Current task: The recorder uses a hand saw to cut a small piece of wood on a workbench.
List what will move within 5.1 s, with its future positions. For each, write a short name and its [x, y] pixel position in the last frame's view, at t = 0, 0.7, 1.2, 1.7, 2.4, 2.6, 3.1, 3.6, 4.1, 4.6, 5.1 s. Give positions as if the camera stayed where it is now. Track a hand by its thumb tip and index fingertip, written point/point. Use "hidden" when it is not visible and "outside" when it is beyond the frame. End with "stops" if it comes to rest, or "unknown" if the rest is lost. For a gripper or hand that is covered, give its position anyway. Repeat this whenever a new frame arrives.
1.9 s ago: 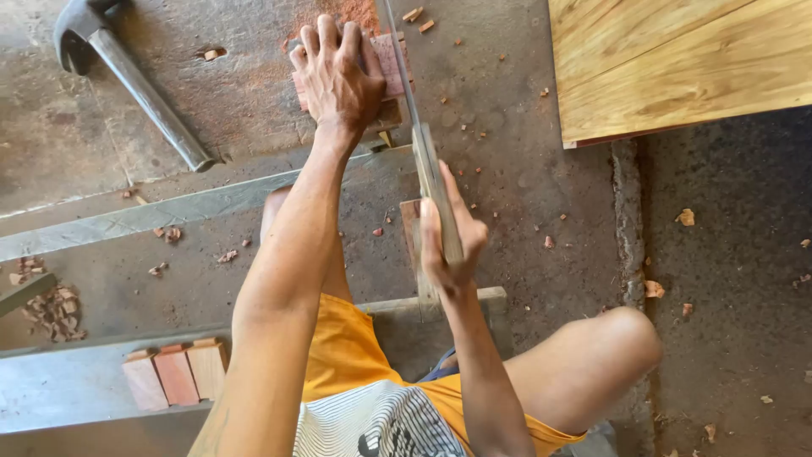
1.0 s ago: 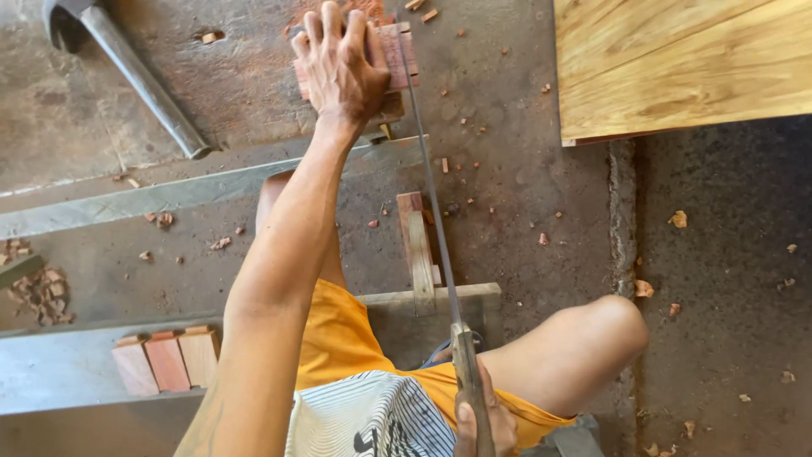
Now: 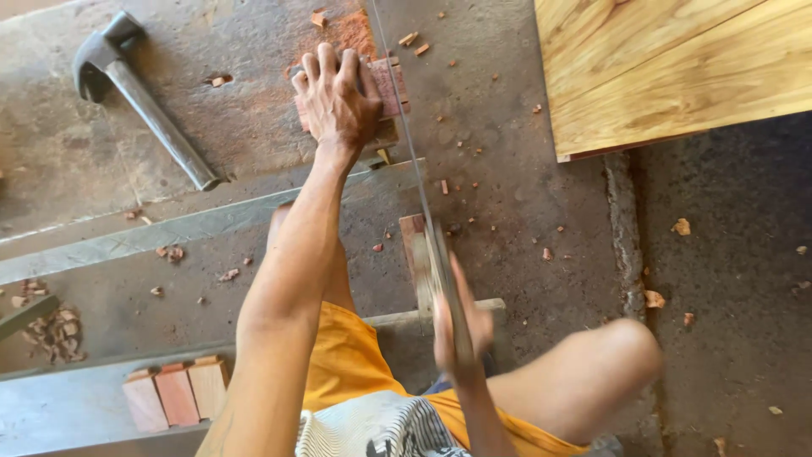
hand saw with wooden handle: [422, 197] [437, 270] [424, 204] [409, 136] [427, 206] [440, 261] [441, 278] [426, 221] [410, 145] [405, 107] [409, 144]
right hand: [442, 300]/[459, 262] [460, 388]/[474, 354] [437, 306]/[453, 272] [424, 220]/[436, 182] [446, 315]/[462, 280] [463, 361]/[472, 335] [468, 406]/[479, 365] [446, 328]/[460, 296] [431, 246]/[443, 207] [418, 201]/[433, 163] [425, 237]/[437, 196]

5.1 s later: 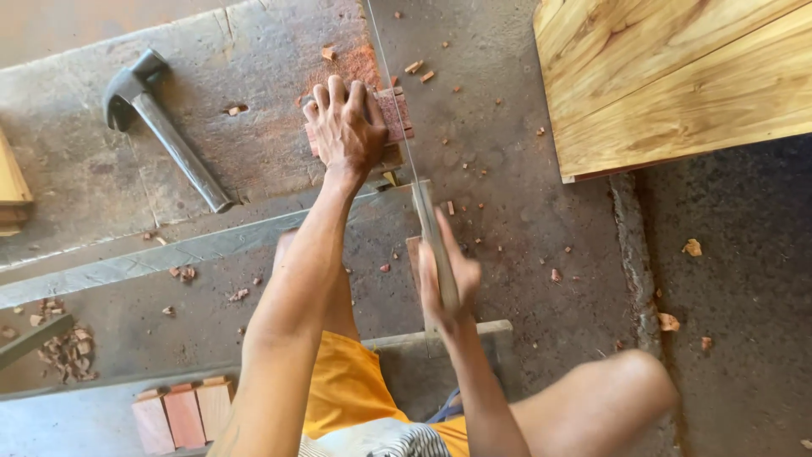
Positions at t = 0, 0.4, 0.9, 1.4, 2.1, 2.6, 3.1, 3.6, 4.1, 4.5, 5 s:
hand saw with wooden handle: [411, 165] [444, 290] [440, 271] [425, 212] [417, 159] [418, 138] [416, 113] [435, 173] [421, 78] [426, 80] [409, 94]
left hand: [367, 97]/[361, 97] [372, 102]/[365, 105] [371, 100]/[365, 101] [368, 101]/[363, 103] [374, 104]/[368, 104] [378, 102]/[371, 106] [381, 104]/[372, 107] [384, 105]/[377, 108] [383, 106]/[372, 111] [384, 118]/[375, 112] [379, 115]/[372, 118]
right hand: [427, 251]/[439, 213] [474, 419]/[485, 381] [452, 365]/[472, 327] [447, 315]/[461, 280] [431, 248]/[444, 209] [430, 237]/[443, 199] [423, 194]/[439, 157] [440, 284]/[469, 239] [411, 160]/[439, 109] [408, 158]/[436, 105] [411, 163]/[432, 121]

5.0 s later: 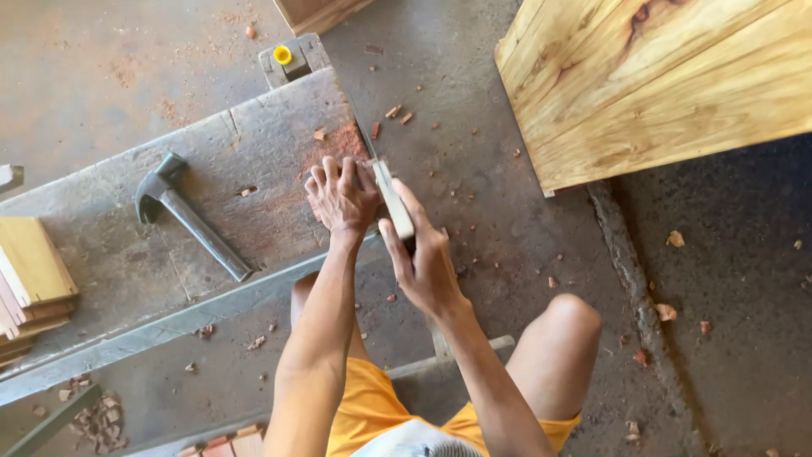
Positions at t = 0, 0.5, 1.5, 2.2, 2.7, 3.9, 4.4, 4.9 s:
hand saw with wooden handle: [378, 165] [381, 151] [416, 244] [398, 194] [411, 235] [431, 257] [413, 213] [430, 258]
reddish-pink notched wood block: [354, 187] [351, 181] [362, 183] [358, 183] [360, 184] [368, 174] [366, 171] [362, 171]
left hand: [360, 168]/[354, 172] [366, 171]/[356, 166] [361, 163]/[355, 167] [361, 164]/[355, 167] [357, 165]/[351, 170] [363, 166]/[357, 155] stops
right hand: [388, 223]/[401, 182] [367, 187]/[386, 142] [436, 332]/[450, 296] [411, 260]/[424, 223] [438, 302]/[443, 267] [460, 342]/[464, 303] [439, 276]/[443, 242] [461, 335]/[466, 300]

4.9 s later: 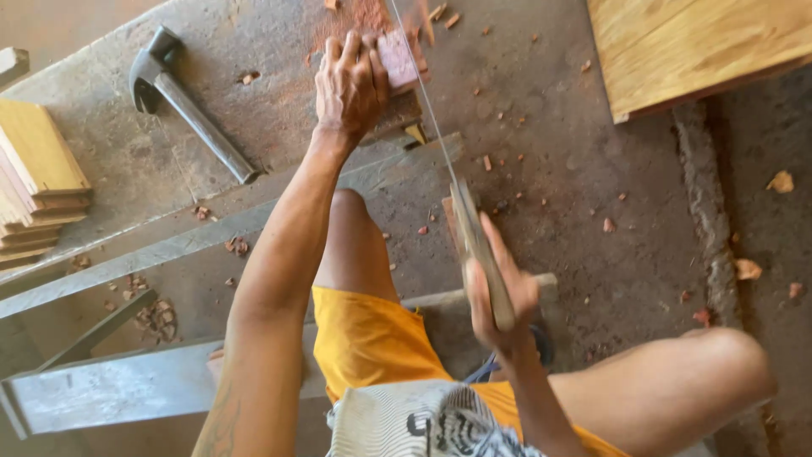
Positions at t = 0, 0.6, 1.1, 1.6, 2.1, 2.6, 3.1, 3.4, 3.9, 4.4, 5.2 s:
hand saw with wooden handle: [449, 165] [482, 209] [483, 246] [448, 147] [455, 161] [462, 173] [468, 221] [432, 92] [435, 110] [454, 161] [441, 131]
right hand: [479, 265]/[490, 223] [521, 336]/[537, 294] [534, 390]/[536, 372] [474, 236]/[486, 194] [480, 250]/[493, 213] [489, 266]/[501, 223] [511, 342]/[517, 305] [453, 170]/[468, 129] [454, 198]/[468, 153] [479, 254]/[493, 213] [463, 219]/[476, 177]

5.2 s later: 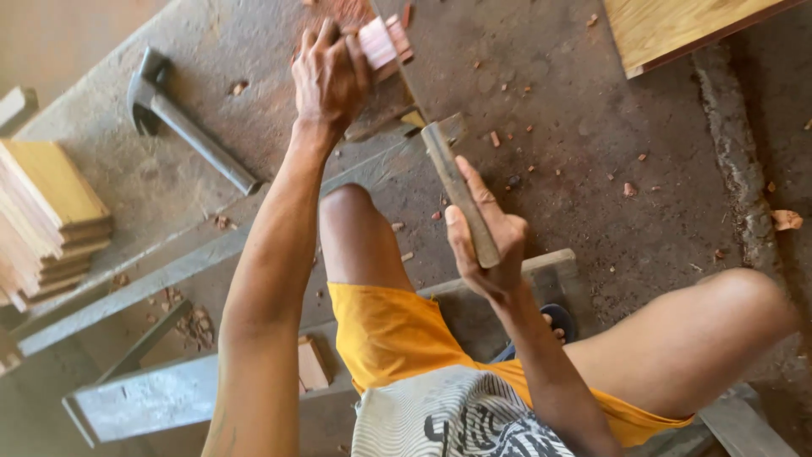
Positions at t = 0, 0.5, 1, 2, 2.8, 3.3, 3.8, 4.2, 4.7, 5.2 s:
hand saw with wooden handle: [424, 119] [452, 164] [477, 220] [452, 168] [450, 172] [482, 188] [526, 204] [571, 254] [560, 235] [551, 219]
reddish-pink notched wood block: [370, 48] [375, 56] [374, 58] [374, 58] [374, 63] [383, 61] [391, 51] [420, 87] [332, 150] [299, 232]
left hand: [355, 37]/[357, 41] [361, 47]/[363, 44] [357, 49]/[361, 49] [357, 48]/[365, 49] [364, 62]/[358, 42] [375, 63]/[368, 36] [391, 46]/[376, 23] [417, 118]/[417, 60] [288, 117]/[368, 109] [317, 239]/[283, 225]
right hand: [458, 209]/[467, 163] [490, 279]/[501, 251] [541, 368]/[552, 333] [491, 274]/[499, 240] [486, 287]/[501, 244] [530, 334]/[546, 284] [584, 406]/[614, 331] [583, 288]/[593, 257] [597, 270]/[598, 242] [598, 207]/[598, 243]

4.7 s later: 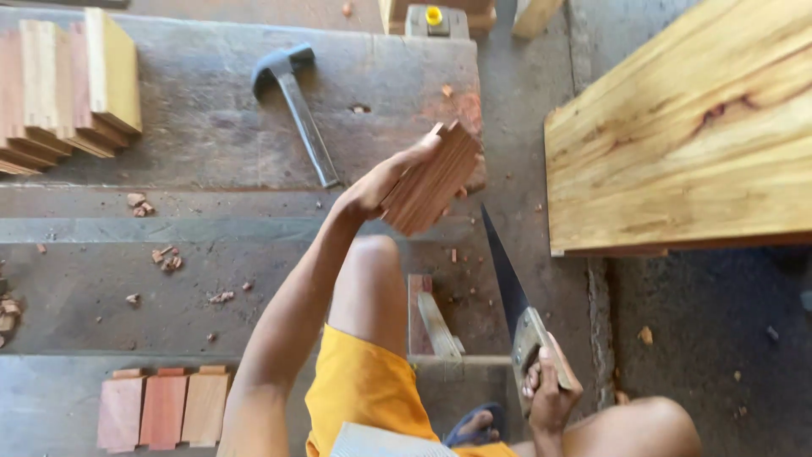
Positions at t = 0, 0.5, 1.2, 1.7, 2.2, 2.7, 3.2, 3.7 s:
hand saw with wooden handle: [523, 317] [493, 311] [439, 313] [433, 314] [452, 321] [501, 338] [576, 360] [622, 363]
reddish-pink notched wood block: [430, 179] [303, 231] [162, 398] [174, 397] [134, 395] hidden hidden hidden
tan notched wood block: [206, 406] [206, 406] [181, 411] [164, 414] hidden hidden hidden hidden
pale yellow wooden board: [114, 70] [114, 70] [114, 70] [114, 70] [114, 70] [114, 70] [160, 76] hidden
left hand: [430, 140]/[465, 167] [322, 245]/[285, 218] [194, 401]/[145, 396] [202, 402]/[146, 391] [166, 403]/[113, 395] [175, 207]/[120, 184] [215, 87]/[175, 53] unknown
right hand: [548, 349]/[545, 331] [532, 311]/[525, 338] [473, 307]/[470, 326] [464, 306]/[462, 327] [484, 313]/[482, 335] [530, 346]/[525, 352] [598, 391]/[604, 372] [639, 385]/[642, 366]

